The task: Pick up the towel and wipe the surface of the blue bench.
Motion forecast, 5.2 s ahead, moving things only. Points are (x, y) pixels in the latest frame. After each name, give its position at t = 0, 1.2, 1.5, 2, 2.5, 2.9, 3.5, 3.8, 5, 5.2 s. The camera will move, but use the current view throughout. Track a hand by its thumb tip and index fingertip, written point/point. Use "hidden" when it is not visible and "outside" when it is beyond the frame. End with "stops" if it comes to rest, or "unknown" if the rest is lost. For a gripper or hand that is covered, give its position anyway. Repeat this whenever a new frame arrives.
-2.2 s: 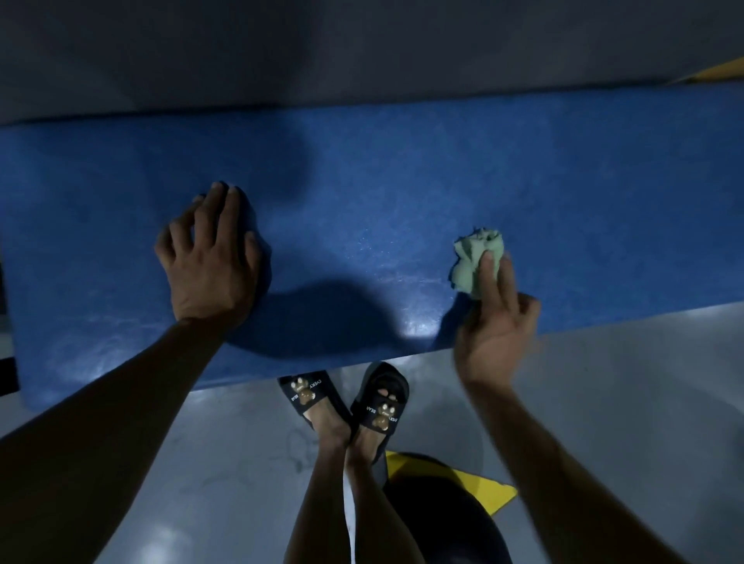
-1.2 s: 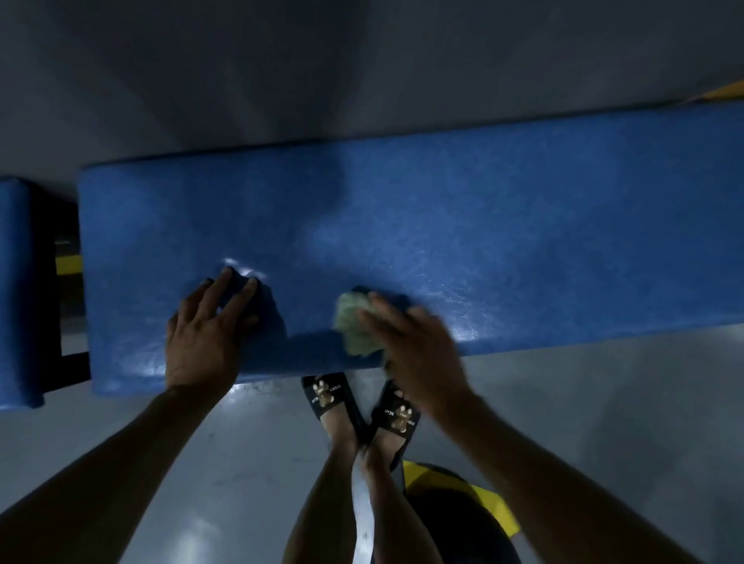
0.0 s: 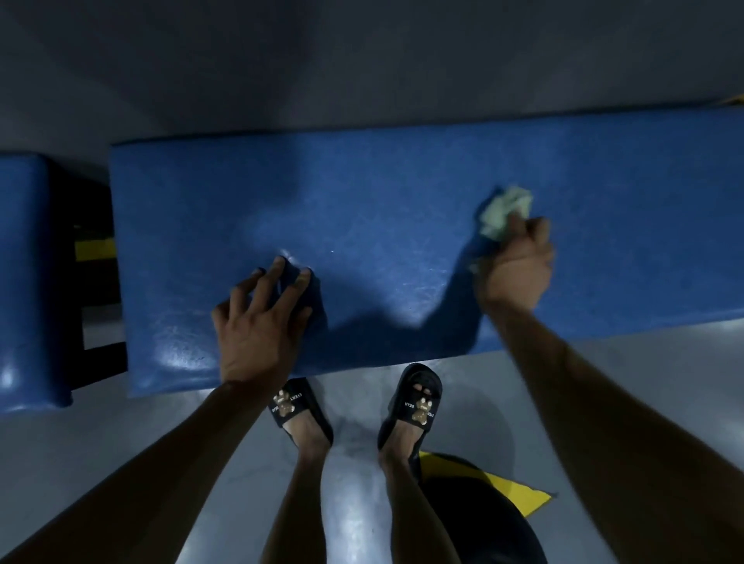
small light green towel: (505, 212) (490, 179) (324, 253) (443, 256) (502, 239) (305, 296) (396, 291) (300, 326) (228, 274) (427, 200)
left hand: (303, 309)/(301, 274) (298, 308)/(297, 276) (295, 307)/(296, 277) (252, 313)/(249, 274) (249, 313)/(243, 274) (250, 312)/(248, 274) (249, 310)/(248, 275) (195, 289)/(200, 254) (174, 284)/(179, 248) (177, 283)/(180, 248)
right hand: (492, 257)/(507, 222) (491, 192)/(511, 182) (335, 280)/(336, 256) (427, 281)/(443, 271) (503, 267)/(520, 238) (332, 330)/(316, 291) (381, 326)/(396, 293) (333, 359)/(309, 314) (256, 301)/(242, 261) (422, 242)/(447, 195)

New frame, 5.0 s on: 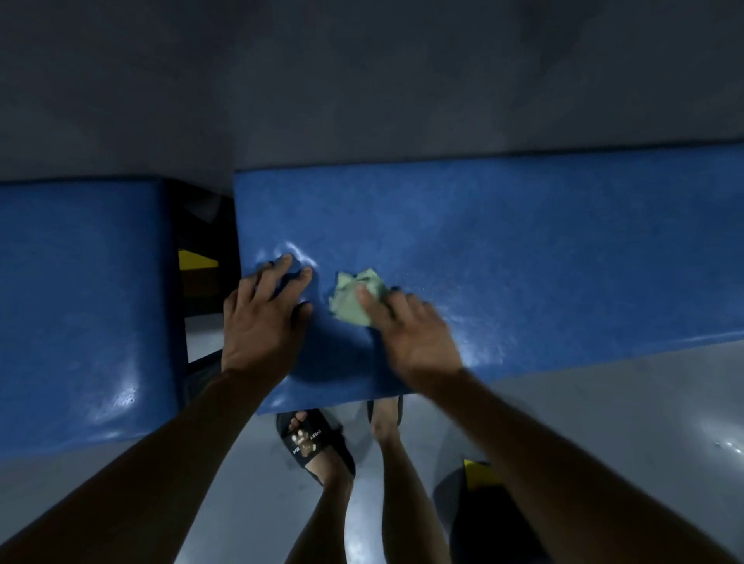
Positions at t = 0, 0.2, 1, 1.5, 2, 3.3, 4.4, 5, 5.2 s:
small light green towel: (355, 297) (533, 227) (406, 170) (522, 161) (392, 171) (298, 171) (280, 257) (301, 325) (419, 268)
left hand: (306, 307)/(304, 271) (307, 306)/(303, 271) (307, 297)/(305, 269) (307, 296)/(302, 270) (306, 297)/(302, 268) (269, 308)/(265, 257) stops
right hand: (384, 322)/(368, 284) (529, 266)/(552, 223) (400, 207)/(414, 173) (512, 182)/(522, 166) (412, 194)/(405, 163) (297, 194)/(303, 160) (294, 290)/(283, 252) (326, 351)/(307, 315) (421, 296)/(435, 263)

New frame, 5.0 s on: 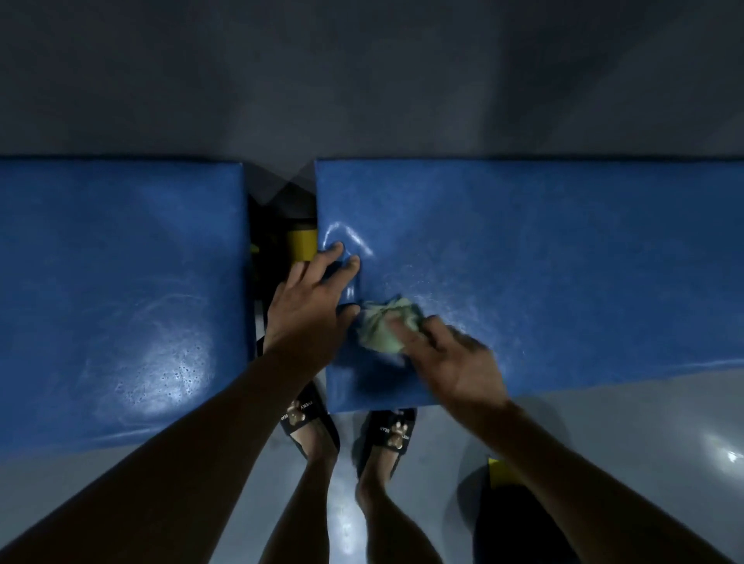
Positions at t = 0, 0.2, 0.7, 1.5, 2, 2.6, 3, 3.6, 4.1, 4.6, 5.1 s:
small light green towel: (386, 324) (507, 272) (557, 325) (407, 328) (333, 408) (316, 403) (313, 320) (318, 173) (405, 165) (313, 248) (341, 334)
left hand: (353, 305)/(352, 254) (356, 306)/(354, 254) (358, 307)/(353, 258) (299, 342)/(307, 309) (258, 338)/(279, 304) (238, 303)/(268, 271) (236, 281)/(268, 251) (243, 267)/(269, 242) (239, 251)/(264, 219) (230, 261)/(255, 237) (288, 276)/(308, 256)
right hand: (410, 352)/(395, 315) (508, 301)/(524, 268) (559, 355)/(571, 319) (414, 367)/(411, 325) (366, 407)/(332, 398) (348, 397)/(319, 387) (347, 349)/(308, 314) (346, 181)/(335, 159) (407, 189)/(417, 166) (347, 250)/(318, 232) (382, 357)/(343, 318)

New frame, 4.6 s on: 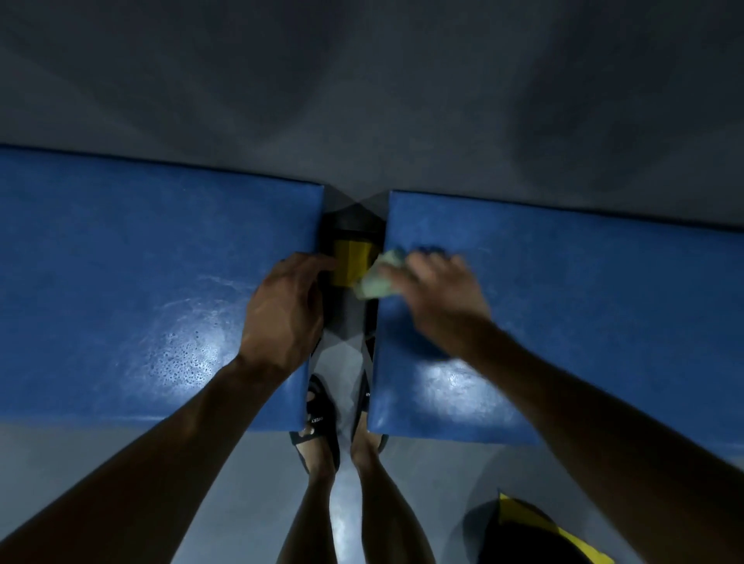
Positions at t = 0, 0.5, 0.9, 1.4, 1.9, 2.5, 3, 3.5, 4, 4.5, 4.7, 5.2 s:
small light green towel: (380, 277) (392, 360) (512, 241) (410, 290) (327, 211) (232, 176) (253, 181) (249, 182) (154, 202) (116, 243) (238, 197) (242, 236)
left hand: (311, 285)/(332, 263) (361, 306)/(377, 286) (342, 319)/(357, 299) (266, 314)/(289, 286) (120, 256)/(113, 207) (129, 255)/(120, 208) (127, 254)/(117, 206) (135, 256)/(121, 208) (115, 262)/(104, 205) (113, 272)/(108, 205) (120, 268)/(107, 203) (122, 269)/(108, 206)
right hand: (412, 284)/(386, 262) (427, 388)/(398, 347) (514, 283)/(528, 240) (421, 303)/(427, 277) (328, 209)/(334, 215) (213, 194)/(233, 190) (257, 196)/(271, 179) (258, 199)/(269, 174) (177, 231)/(175, 196) (116, 277)/(113, 240) (252, 228)/(256, 192) (252, 265)/(252, 227)

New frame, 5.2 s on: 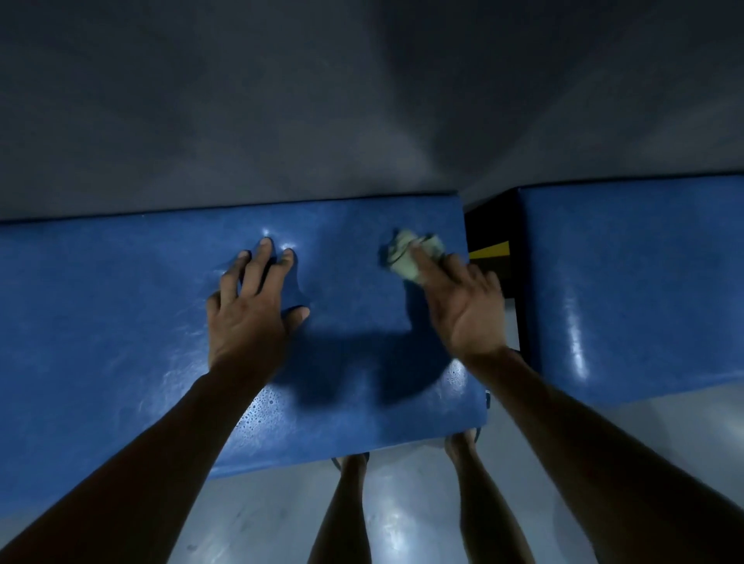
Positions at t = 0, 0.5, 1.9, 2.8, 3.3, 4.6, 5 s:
small light green towel: (412, 255) (368, 307) (462, 287) (472, 377) (353, 410) (361, 357) (282, 380)
left hand: (304, 308)/(283, 251) (305, 306)/(285, 251) (312, 370)/(310, 326) (288, 410)/(285, 365) (279, 411)/(280, 367) (195, 390)/(188, 344) (193, 389)/(187, 346)
right hand: (428, 279)/(419, 244) (398, 321)/(374, 291) (472, 309)/(468, 276) (478, 395)/(480, 364) (367, 438)/(353, 405) (388, 388)/(376, 346) (283, 426)/(292, 377)

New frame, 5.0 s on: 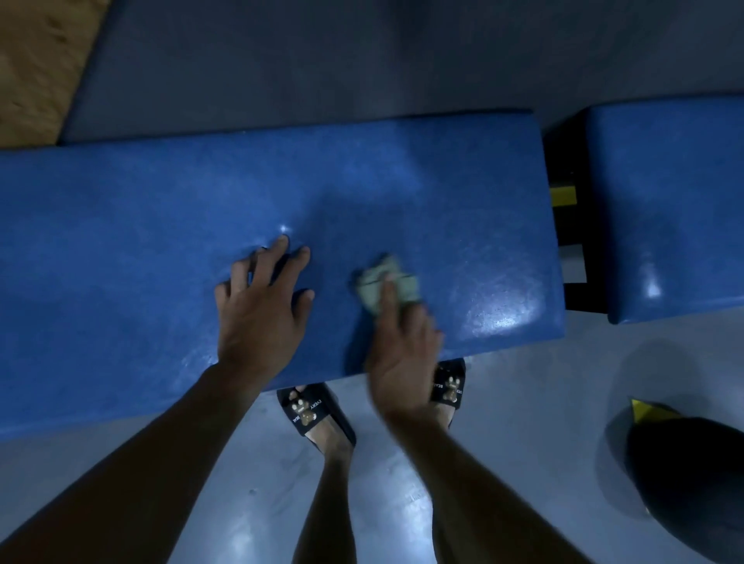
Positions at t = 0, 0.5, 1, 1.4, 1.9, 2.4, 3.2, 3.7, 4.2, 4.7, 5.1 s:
small light green towel: (385, 285) (506, 242) (285, 340) (454, 227) (348, 252) (260, 257) (374, 153) (215, 150) (248, 141) (350, 134) (214, 147)
left hand: (306, 292)/(299, 251) (305, 292)/(299, 252) (244, 269)/(245, 223) (247, 272)/(248, 224) (247, 269)/(245, 222) (243, 275)/(246, 223) (246, 268)/(245, 223) (247, 270)/(243, 224) (249, 271)/(242, 226) (185, 261)/(181, 204) (130, 267)/(115, 215)
right hand: (387, 328)/(396, 281) (509, 287)/(527, 236) (320, 372)/(300, 328) (460, 252)/(472, 219) (374, 275)/(365, 235) (289, 287)/(264, 242) (390, 182)/(397, 144) (242, 174)/(237, 145) (256, 168)/(248, 138) (360, 155)/(365, 119) (227, 188)/(235, 150)

